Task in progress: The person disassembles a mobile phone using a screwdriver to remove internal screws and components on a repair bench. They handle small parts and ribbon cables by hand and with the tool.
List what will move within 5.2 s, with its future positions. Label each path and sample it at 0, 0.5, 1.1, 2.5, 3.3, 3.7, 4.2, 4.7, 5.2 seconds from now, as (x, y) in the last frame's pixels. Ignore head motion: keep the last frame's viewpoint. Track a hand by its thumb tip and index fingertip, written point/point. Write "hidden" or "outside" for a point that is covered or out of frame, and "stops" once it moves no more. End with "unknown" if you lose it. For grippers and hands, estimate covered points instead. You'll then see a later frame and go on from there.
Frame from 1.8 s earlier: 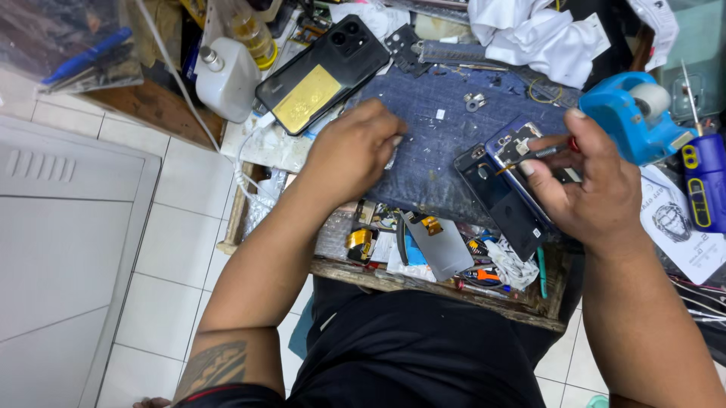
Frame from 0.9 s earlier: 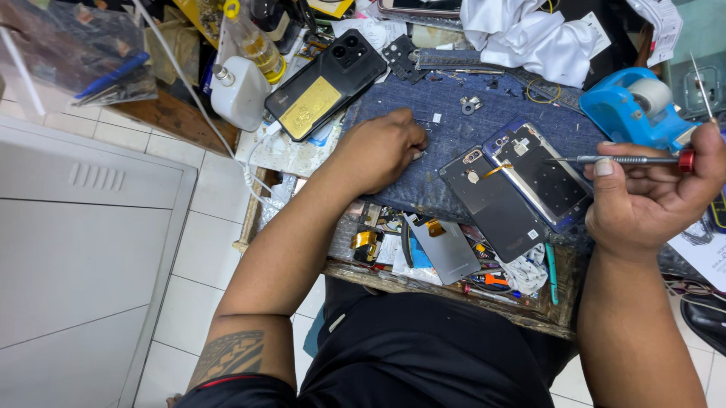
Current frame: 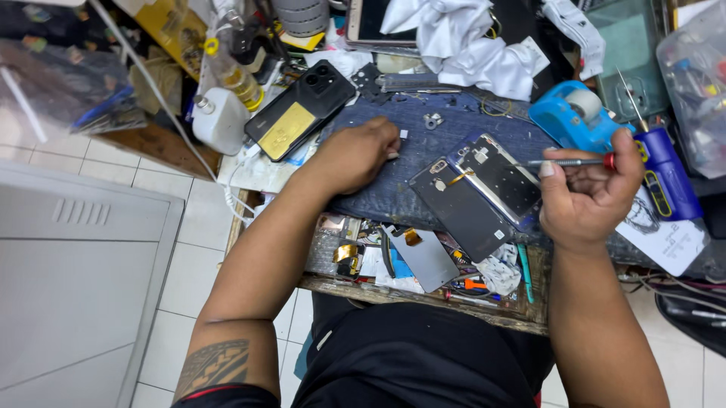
silver precision screwdriver with red cap: (571, 163) (581, 171) (577, 174) (536, 179) (529, 181) (526, 146) (484, 137) (476, 138) (470, 141)
left hand: (394, 152)/(390, 148) (401, 140)/(396, 137) (445, 160)/(449, 153) (457, 159)/(468, 171) (458, 165)/(467, 174) (465, 151)/(471, 147) (442, 161)/(459, 154) (438, 163)/(458, 157) (442, 161)/(450, 159)
right hand: (552, 168)/(620, 140) (557, 174)/(631, 147) (559, 174)/(646, 148) (517, 185)/(610, 161) (513, 189)/(596, 164) (506, 152)/(566, 114) (475, 144)/(495, 101) (467, 146)/(484, 105) (459, 153)/(469, 109)

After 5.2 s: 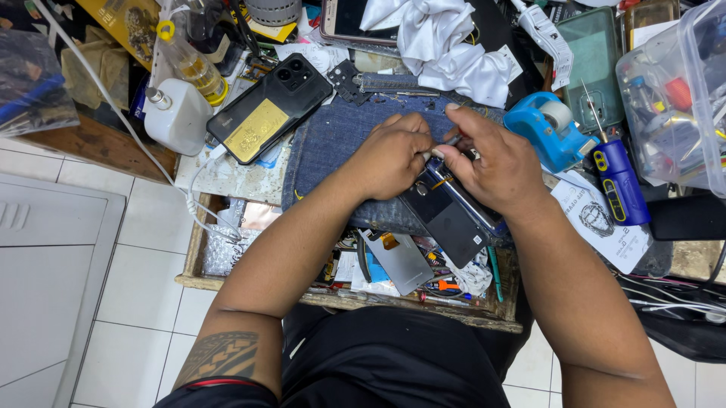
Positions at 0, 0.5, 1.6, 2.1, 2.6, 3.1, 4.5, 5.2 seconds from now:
silver precision screwdriver with red cap: (451, 141) (455, 133) (453, 137) (457, 138) (500, 136) (513, 176) (457, 154) (454, 151)
left hand: (420, 160)/(428, 157) (451, 156)/(450, 131) (383, 134)/(388, 123) (382, 187)/(381, 189) (415, 151)/(416, 152) (429, 166)/(440, 178) (416, 172)/(429, 165) (424, 169)/(433, 157)
right hand: (440, 152)/(452, 108) (438, 141)/(460, 103) (447, 145)/(467, 109) (445, 144)/(472, 105) (479, 146)/(539, 111) (498, 182)/(584, 164) (452, 156)/(474, 124) (441, 158)/(458, 121)

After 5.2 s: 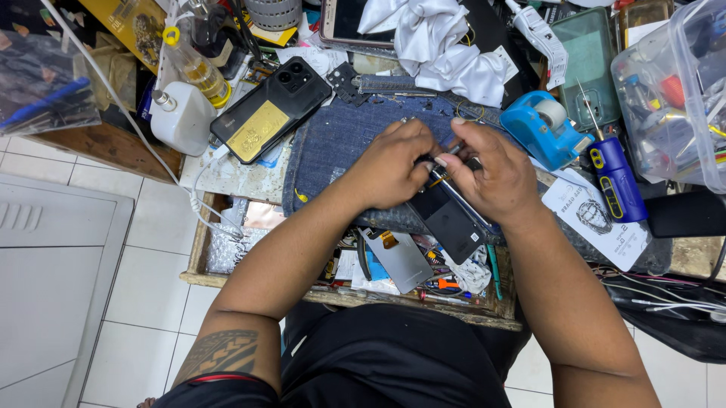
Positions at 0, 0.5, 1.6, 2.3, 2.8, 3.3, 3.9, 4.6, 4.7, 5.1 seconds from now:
silver precision screwdriver with red cap: (454, 151) (458, 143) hidden hidden (408, 104) (525, 114) (527, 131) (536, 130) (538, 136) (485, 169)
left hand: (424, 168)/(433, 157) (446, 171)/(454, 107) (465, 167)/(462, 139) unknown

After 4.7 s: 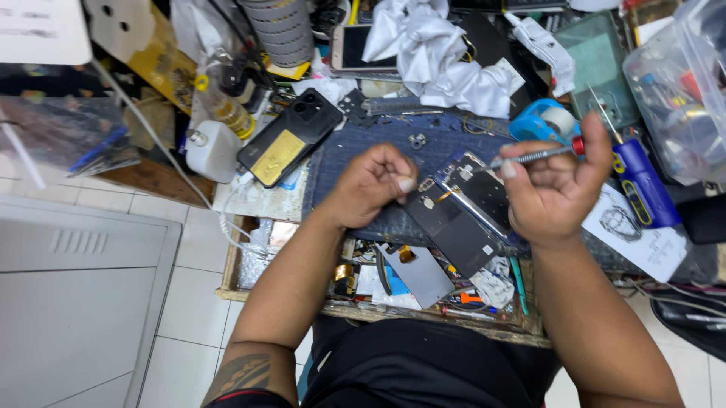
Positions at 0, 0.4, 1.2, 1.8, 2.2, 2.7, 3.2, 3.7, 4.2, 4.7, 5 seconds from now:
silver precision screwdriver with red cap: (538, 155) (475, 194) (476, 176) (469, 146) (467, 148) (463, 151) (457, 144) (464, 145) (471, 147) stops
left hand: (407, 182)/(402, 175) (412, 189)/(410, 178) (429, 180)/(424, 169) (431, 168)/(453, 141) (430, 168)/(450, 145) (428, 168)/(448, 147) (433, 165)/(445, 142) (415, 136)/(418, 122) (354, 172)/(357, 162) (359, 169)/(363, 160) (366, 164)/(366, 157)
right hand: (510, 166)/(589, 128) (460, 202)/(540, 168) (460, 184)/(506, 145) (461, 157)/(477, 110) (457, 159)/(471, 113) (454, 159)/(467, 118) (453, 157)/(461, 109) (456, 153)/(466, 110) (458, 150)/(474, 114) (465, 150)/(478, 113) (464, 148)/(478, 115)

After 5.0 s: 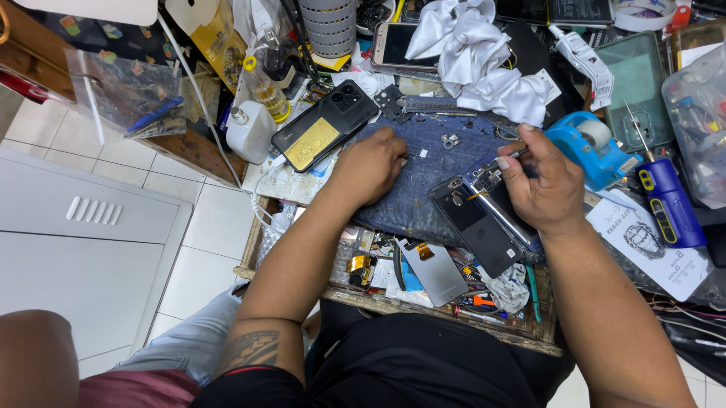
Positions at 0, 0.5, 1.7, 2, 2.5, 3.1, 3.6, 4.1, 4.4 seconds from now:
silver precision screwdriver with red cap: (510, 156) (512, 155) (539, 175) (534, 172) (536, 177) (536, 174) (537, 178) (510, 150) (506, 148)
left hand: (402, 163)/(402, 156) (402, 155)/(400, 151) (455, 164)/(448, 153) (457, 168)/(451, 158) (460, 169)/(454, 160) (463, 167)/(456, 157) (471, 171)/(461, 161) (457, 166)/(483, 150) (459, 165)/(482, 151)
right hand: (503, 157)/(524, 126) (506, 162)/(535, 119) (528, 184)/(610, 153) (525, 182)/(612, 154) (524, 185)/(604, 159) (521, 183)/(598, 162) (517, 181)/(581, 164) (497, 156)/(518, 123) (495, 154)/(511, 120)

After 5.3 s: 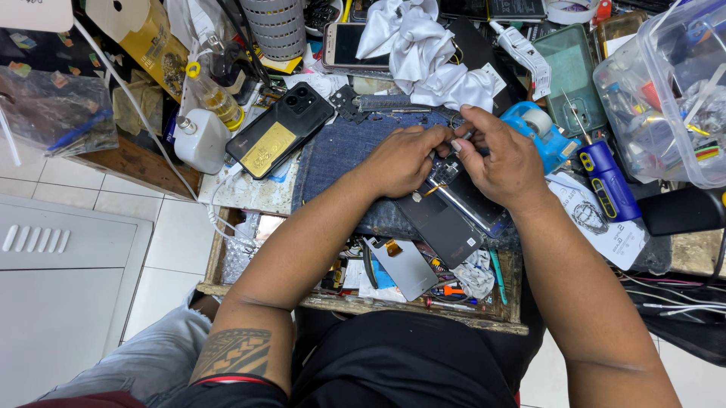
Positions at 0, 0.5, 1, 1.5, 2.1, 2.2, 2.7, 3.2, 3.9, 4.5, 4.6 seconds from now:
silver precision screwdriver with red cap: (465, 136) (464, 138) (469, 129) (460, 130) (465, 126) (465, 134) (465, 132) (463, 129) (469, 128) (474, 127) (484, 121)
left hand: (427, 160)/(449, 140) (426, 159)/(448, 140) (400, 115)/(403, 100) (361, 106)/(360, 93) (341, 153)/(340, 145) (351, 162)/(351, 154) (369, 158)/(373, 152) (380, 149)/(372, 146) (388, 144)/(378, 139) (378, 135)/(380, 143) (391, 140)/(394, 150)
right hand: (456, 145)/(465, 108) (453, 147)/(463, 107) (460, 142)/(473, 94) (451, 139)/(465, 92) (454, 140)/(472, 95) (453, 139)/(470, 97) (452, 141)/(470, 98) (451, 141)/(467, 98) (459, 142)/(476, 96) (459, 144)/(487, 88) (465, 139)/(511, 81)

